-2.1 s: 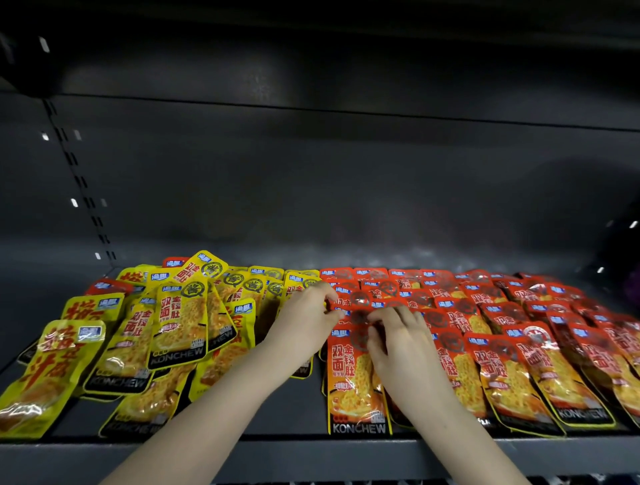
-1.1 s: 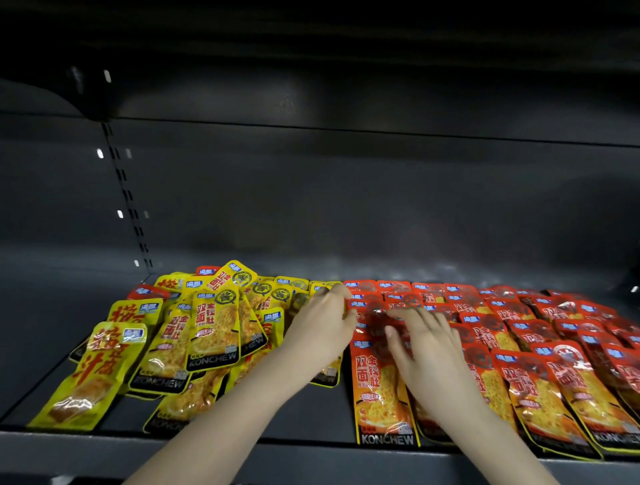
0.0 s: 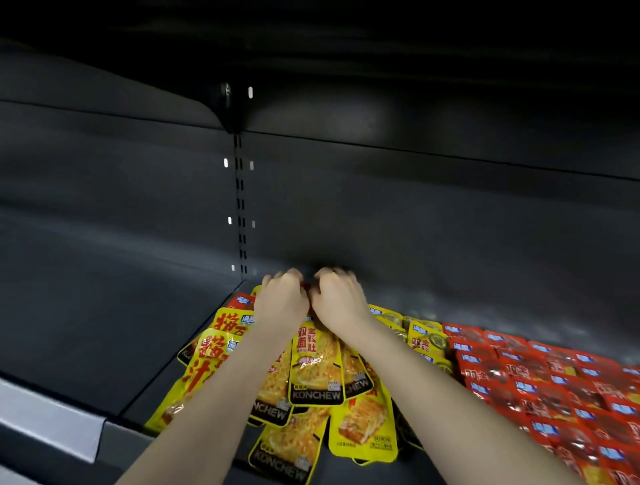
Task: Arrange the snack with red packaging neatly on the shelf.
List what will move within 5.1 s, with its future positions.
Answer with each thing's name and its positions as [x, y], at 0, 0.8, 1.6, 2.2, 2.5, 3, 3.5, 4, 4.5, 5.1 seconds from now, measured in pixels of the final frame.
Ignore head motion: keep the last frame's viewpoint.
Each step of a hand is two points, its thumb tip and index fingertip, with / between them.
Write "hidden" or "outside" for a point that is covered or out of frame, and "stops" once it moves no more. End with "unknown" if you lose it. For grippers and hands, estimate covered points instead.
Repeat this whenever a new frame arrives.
red KONCHEW snack packet: [306, 286] [311, 282] [344, 265] [589, 420] outside outside outside outside outside outside
left hand: [296, 284]/[300, 277] [291, 282]/[299, 267] [337, 264]/[332, 264] [542, 373]/[552, 346] [595, 433]/[597, 381] [554, 415]/[557, 390] [530, 393]/[547, 396] [529, 378]/[545, 386] [535, 380]/[546, 380] [575, 376]/[589, 377]
right hand: [314, 284]/[320, 279] [319, 282]/[316, 277] [363, 241]/[361, 228] [571, 325]/[554, 321] [624, 385]/[622, 389] [604, 434]/[588, 416] [586, 429]/[575, 432] [587, 408]/[577, 414] [584, 422]/[585, 426] outside

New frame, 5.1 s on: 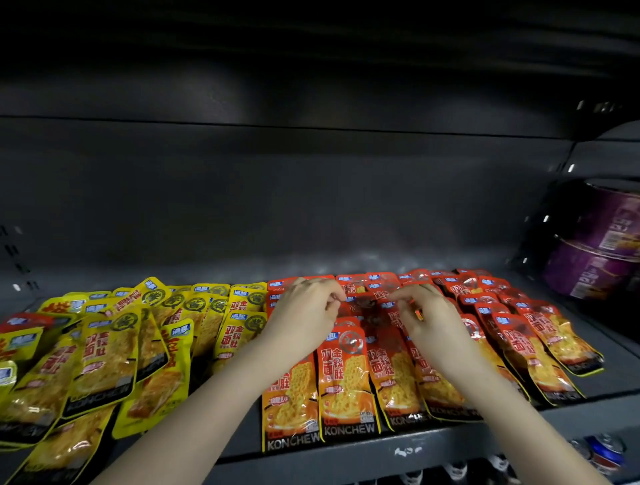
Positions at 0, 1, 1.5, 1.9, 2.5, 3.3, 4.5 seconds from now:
red KONCHEW snack packet: [25, 322] [25, 322] [25, 322] [25, 322] [30, 321] [36, 319] [114, 285]
left hand: [335, 292]/[348, 290] [376, 333]/[375, 315] [286, 316]/[294, 304] [191, 324]/[202, 312] [45, 312]/[64, 297] [8, 317]/[17, 301] [90, 243]/[83, 236]
right hand: [399, 304]/[385, 297] [389, 335]/[379, 313] [313, 320]/[301, 312] [223, 314]/[213, 314] [88, 305]/[85, 308] [46, 313]/[64, 311] [136, 254]/[130, 260]

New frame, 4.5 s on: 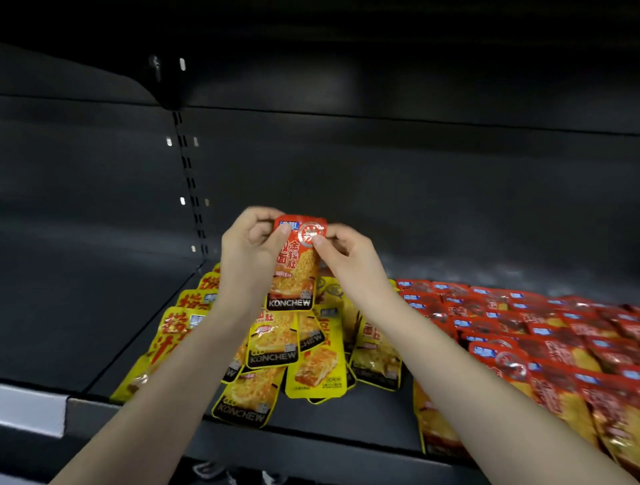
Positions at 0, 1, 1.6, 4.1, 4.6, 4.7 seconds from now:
red KONCHEW snack packet: [295, 262] [593, 395] [636, 427] outside [632, 436] [635, 435]
left hand: [287, 222]/[287, 215] [555, 329]/[562, 322] [560, 345]/[589, 344] [598, 390]/[598, 343] [588, 360]/[576, 347] [593, 349]/[585, 335]
right hand: [314, 236]/[307, 241] [579, 335]/[575, 320] [638, 375]/[622, 357] [614, 358]/[595, 339] [612, 358]/[585, 340] [622, 357]/[599, 342]

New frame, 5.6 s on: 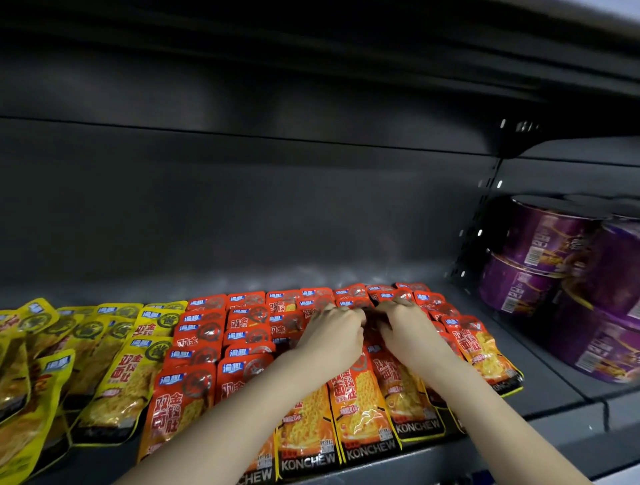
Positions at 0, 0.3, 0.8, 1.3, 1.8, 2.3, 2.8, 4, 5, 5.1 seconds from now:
left hand: [358, 321]/[360, 319] [365, 331]/[363, 335] [311, 297]/[323, 291] [249, 320]/[259, 313] [157, 338]/[172, 323] [65, 354]/[85, 330] [117, 326]/[128, 316] [114, 322]/[139, 303] [125, 318]/[137, 305] [127, 318]/[138, 305]
right hand: [384, 321]/[372, 309] [386, 327]/[381, 321] [374, 314]/[367, 317] [295, 327]/[290, 327] [240, 321]/[235, 324] [126, 348]/[131, 336] [160, 332]/[158, 325] [159, 298]/[156, 296] [172, 316]/[159, 307] [172, 315]/[159, 309]

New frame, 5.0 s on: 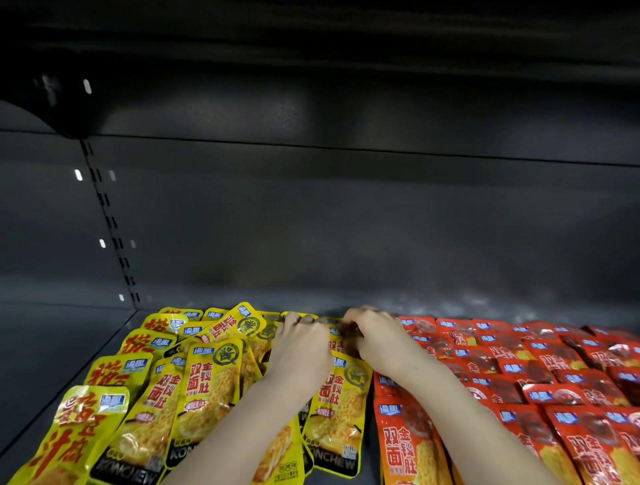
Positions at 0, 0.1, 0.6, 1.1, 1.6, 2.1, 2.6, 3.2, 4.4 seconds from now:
yellow KONCHEW snack packet: hidden hidden [302, 374] [302, 374] [295, 386] [288, 382] [272, 377] [289, 365] [338, 458]
yellow tofu snack packet: [280, 450] [280, 450] [280, 450] [280, 450] [259, 451] [246, 463] [207, 479] [210, 481] [244, 390]
yellow KONCHEW snack packet: [207, 395] [207, 395] [207, 395] [207, 395] [207, 395] [190, 392] [171, 395] [171, 395] [179, 398]
left hand: [318, 331]/[320, 318] [320, 331]/[321, 318] [300, 306]/[309, 297] [281, 364]/[284, 346] [282, 378]/[288, 339] [301, 403]/[291, 332] [256, 381]/[267, 332] [278, 358]/[283, 323] [332, 394]/[334, 353]
right hand: [352, 334]/[339, 322] [353, 333]/[338, 324] [319, 328]/[311, 329] [294, 360]/[288, 360] [293, 378]/[283, 345] [300, 376]/[278, 373] [297, 374]/[294, 361] [300, 351]/[309, 322] [348, 401]/[342, 364]

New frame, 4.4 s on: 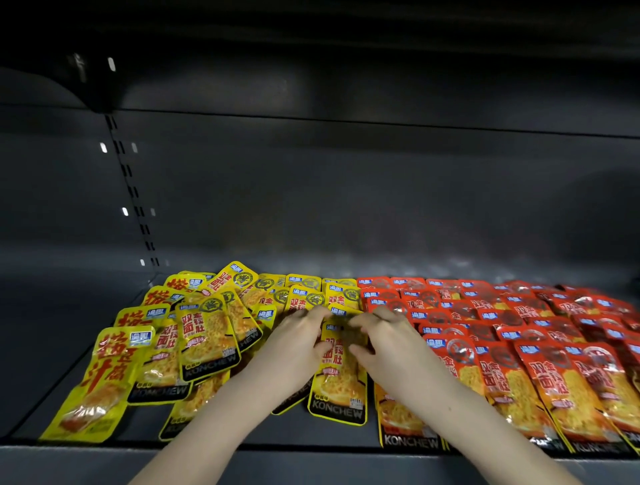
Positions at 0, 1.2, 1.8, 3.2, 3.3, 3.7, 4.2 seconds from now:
yellow KONCHEW snack packet: [340, 368] [342, 369] [335, 383] stops
yellow KONCHEW snack packet: [293, 397] hidden [290, 379] [305, 339] [305, 339] [299, 343] [302, 366]
left hand: [334, 334]/[335, 303] [322, 321]/[320, 320] [288, 338]/[290, 323] [300, 401]/[312, 378] [288, 410]/[313, 375] [291, 406]/[317, 384] [295, 354]/[316, 350]
right hand: [347, 337]/[342, 310] [323, 358]/[336, 326] [296, 329]/[288, 313] [315, 305]/[329, 314] [316, 307]/[336, 315] [308, 312]/[324, 305] [302, 297]/[304, 304]

